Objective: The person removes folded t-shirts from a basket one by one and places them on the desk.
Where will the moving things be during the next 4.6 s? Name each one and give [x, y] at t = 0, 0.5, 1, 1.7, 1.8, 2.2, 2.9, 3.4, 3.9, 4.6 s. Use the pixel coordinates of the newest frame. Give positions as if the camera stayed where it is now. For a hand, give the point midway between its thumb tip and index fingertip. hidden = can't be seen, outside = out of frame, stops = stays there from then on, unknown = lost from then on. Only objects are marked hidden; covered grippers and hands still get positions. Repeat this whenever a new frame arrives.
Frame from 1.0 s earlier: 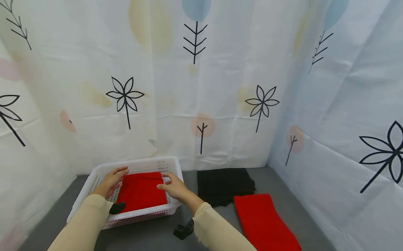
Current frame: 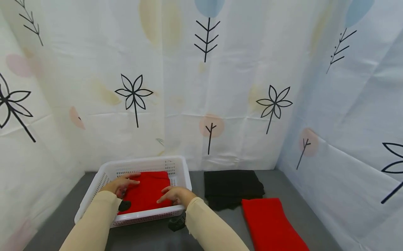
folded red t-shirt: [146, 191] [146, 191] [147, 191] [149, 192] [148, 192] [148, 192] [147, 188] [148, 186] [157, 187] [172, 192]
left hand: [137, 179] [139, 181] [141, 183] [142, 186] [142, 186] [141, 185] [138, 180] [138, 174] [145, 171] [159, 172]
right hand: [157, 200] [157, 201] [156, 200] [156, 199] [156, 199] [156, 199] [157, 195] [159, 188] [168, 185] [186, 191]

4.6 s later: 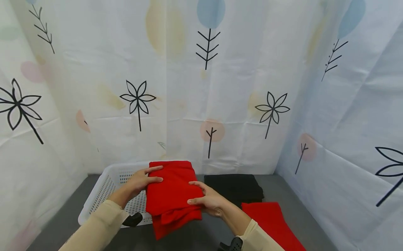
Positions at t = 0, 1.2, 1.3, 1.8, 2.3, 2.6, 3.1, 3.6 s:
folded red t-shirt: [173, 192] [200, 210] [203, 212] [217, 221] [229, 227] [231, 230] [232, 232] [229, 234]
left hand: [160, 174] [186, 188] [189, 189] [202, 197] [214, 205] [217, 210] [218, 216] [216, 221]
right hand: [186, 192] [217, 211] [221, 213] [235, 227] [248, 237] [250, 241] [248, 246] [244, 247]

